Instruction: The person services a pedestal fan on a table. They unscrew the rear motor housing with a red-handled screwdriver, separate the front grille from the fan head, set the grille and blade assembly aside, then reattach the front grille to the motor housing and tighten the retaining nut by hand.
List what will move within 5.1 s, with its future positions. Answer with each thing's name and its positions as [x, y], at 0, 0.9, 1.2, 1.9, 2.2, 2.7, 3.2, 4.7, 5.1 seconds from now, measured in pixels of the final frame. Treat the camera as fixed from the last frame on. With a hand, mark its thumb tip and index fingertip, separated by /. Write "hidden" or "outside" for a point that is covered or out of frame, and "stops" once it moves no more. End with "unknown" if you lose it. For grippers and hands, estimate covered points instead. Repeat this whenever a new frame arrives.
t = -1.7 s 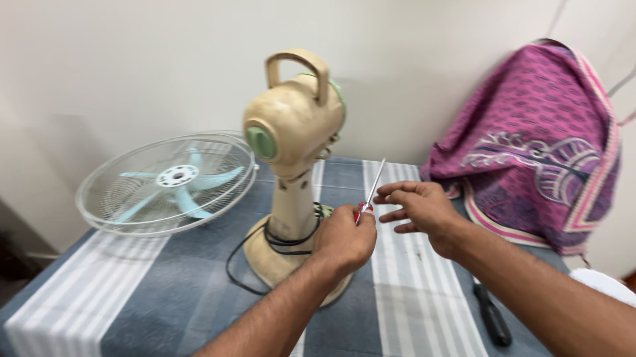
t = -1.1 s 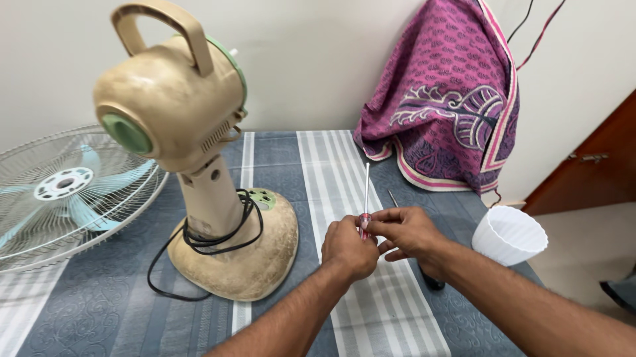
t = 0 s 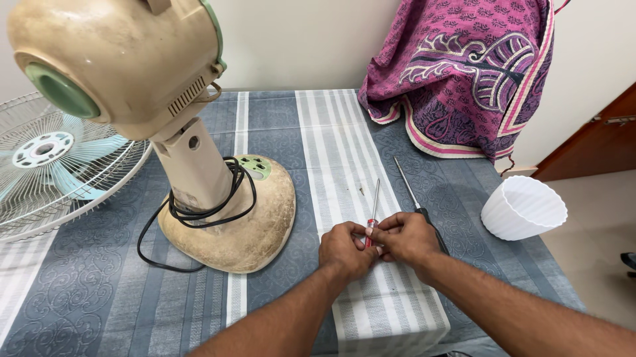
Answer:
beige fan body with motor and base: [184, 142] [184, 142] [184, 142] [203, 154] [205, 150] [206, 149] [205, 146] [220, 118] [222, 121]
left hand: [382, 254]/[366, 239] [297, 195]/[282, 185] [220, 205]/[213, 198] [211, 193]/[183, 143] [216, 190]/[207, 142] [188, 191]/[213, 131] [191, 180]/[222, 135] [232, 141]/[204, 121] [236, 143]/[202, 120]
right hand: [368, 233]/[380, 234] [311, 173]/[315, 176] [244, 174]/[252, 172] [180, 171]/[226, 136] [179, 167]/[220, 127] [166, 157]/[217, 125] [149, 150]/[215, 125] [220, 126]/[222, 97] [224, 130]/[226, 108]

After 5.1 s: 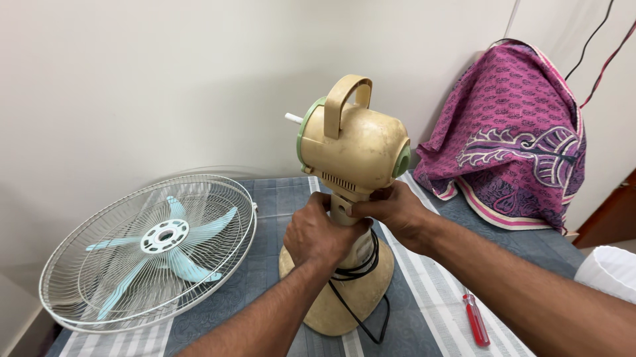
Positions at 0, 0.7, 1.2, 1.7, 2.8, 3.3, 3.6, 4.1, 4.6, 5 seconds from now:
small metal screw: [450, 265] [450, 265] [450, 265] [450, 265] [450, 265] [450, 265] [451, 265] [452, 265] [453, 265] [446, 246]
left hand: [371, 225]/[332, 206] [371, 227]/[348, 230] [398, 222]/[390, 225] [451, 241]/[445, 243] [453, 247]/[449, 249] [454, 261]/[449, 262] [451, 267]/[444, 264] [448, 268]/[440, 264] [452, 273]/[444, 267] [448, 253]/[440, 245]
right hand: [354, 214]/[348, 195] [388, 205]/[380, 202] [415, 219]/[407, 217] [485, 247]/[480, 242] [474, 253]/[470, 251] [469, 266]/[465, 261] [461, 266]/[456, 259] [456, 270]/[449, 261] [456, 271]/[450, 265] [447, 248]/[445, 245]

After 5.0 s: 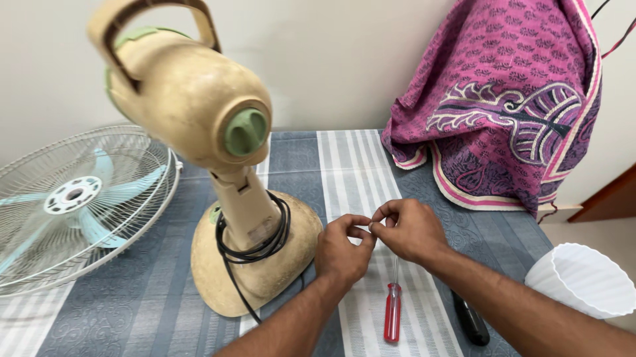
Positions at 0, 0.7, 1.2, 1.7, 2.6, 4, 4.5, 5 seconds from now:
small metal screw: [371, 227] [342, 227] hidden hidden [334, 269] [297, 255] [261, 253] [261, 235]
left hand: [372, 235]/[367, 224] [338, 229]/[336, 228] [317, 270]/[317, 262] [322, 264]/[326, 255] [333, 276]/[331, 252] [290, 257]/[295, 254] [251, 255]/[265, 255] [255, 230]/[265, 234]
right hand: [376, 229]/[379, 223] [349, 223]/[346, 232] [351, 257]/[352, 266] [348, 257]/[351, 263] [339, 270]/[341, 262] [295, 260]/[306, 264] [257, 264]/[269, 261] [251, 249]/[261, 246]

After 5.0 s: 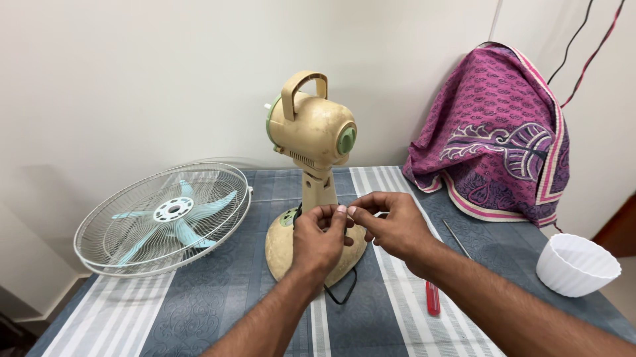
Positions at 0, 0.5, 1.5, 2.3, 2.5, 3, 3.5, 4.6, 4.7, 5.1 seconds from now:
small metal screw: [347, 211] [347, 200] [300, 167] [292, 158] [285, 156] [286, 156] [285, 155] [296, 158] stops
left hand: [344, 207]/[346, 215] [342, 198]/[348, 203] [287, 160]/[275, 152] [282, 153]/[280, 150] stops
right hand: [349, 212]/[350, 216] [351, 200]/[351, 205] [301, 168]/[305, 177] [294, 158]/[300, 165] [284, 154]/[295, 159] [287, 155]/[297, 159] [285, 157]/[293, 158] [298, 152]/[301, 162] stops

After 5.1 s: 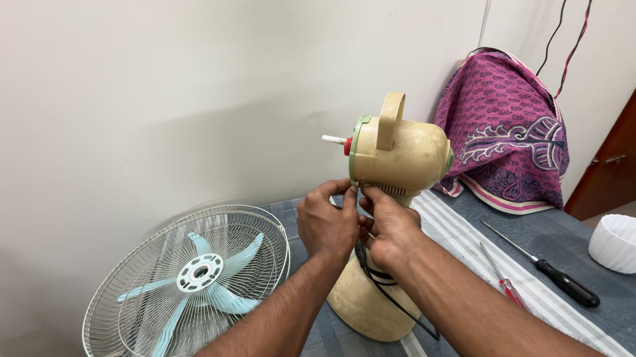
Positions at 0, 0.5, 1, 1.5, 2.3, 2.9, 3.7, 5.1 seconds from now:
left hand: [354, 187]/[350, 184] [356, 186]/[351, 184] [357, 186]/[347, 181] [353, 193]/[347, 181] [351, 192]/[347, 180] [349, 192]/[347, 181] [351, 213]/[347, 179] [391, 210]/[392, 227]
right hand: [364, 185]/[367, 194] [362, 181]/[368, 194] [367, 191]/[366, 196] [369, 193]/[369, 198] [363, 182]/[367, 192] [363, 183]/[367, 187] [362, 183]/[363, 196] [407, 210]/[402, 223]

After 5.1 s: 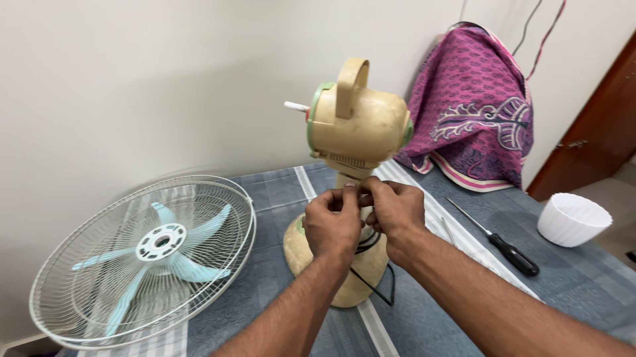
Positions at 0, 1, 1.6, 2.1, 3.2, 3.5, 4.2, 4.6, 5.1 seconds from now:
red-handled screwdriver: [447, 232] [447, 232] [447, 232] [475, 252] [440, 255] [405, 258] [416, 220] [421, 188] [411, 178]
left hand: [351, 182]/[352, 199] [452, 215]/[456, 231] [431, 238]/[439, 260] [434, 238]/[444, 255] [433, 245]/[415, 238] [397, 240]/[382, 233] [361, 204]/[368, 212] [313, 174]/[294, 172] [315, 156]/[304, 148]
right hand: [366, 183]/[361, 196] [495, 233]/[491, 242] [467, 261]/[469, 267] [467, 273]/[465, 271] [438, 272]/[435, 259] [413, 276]/[411, 261] [406, 220]/[408, 221] [411, 195]/[419, 182] [404, 187]/[413, 177]

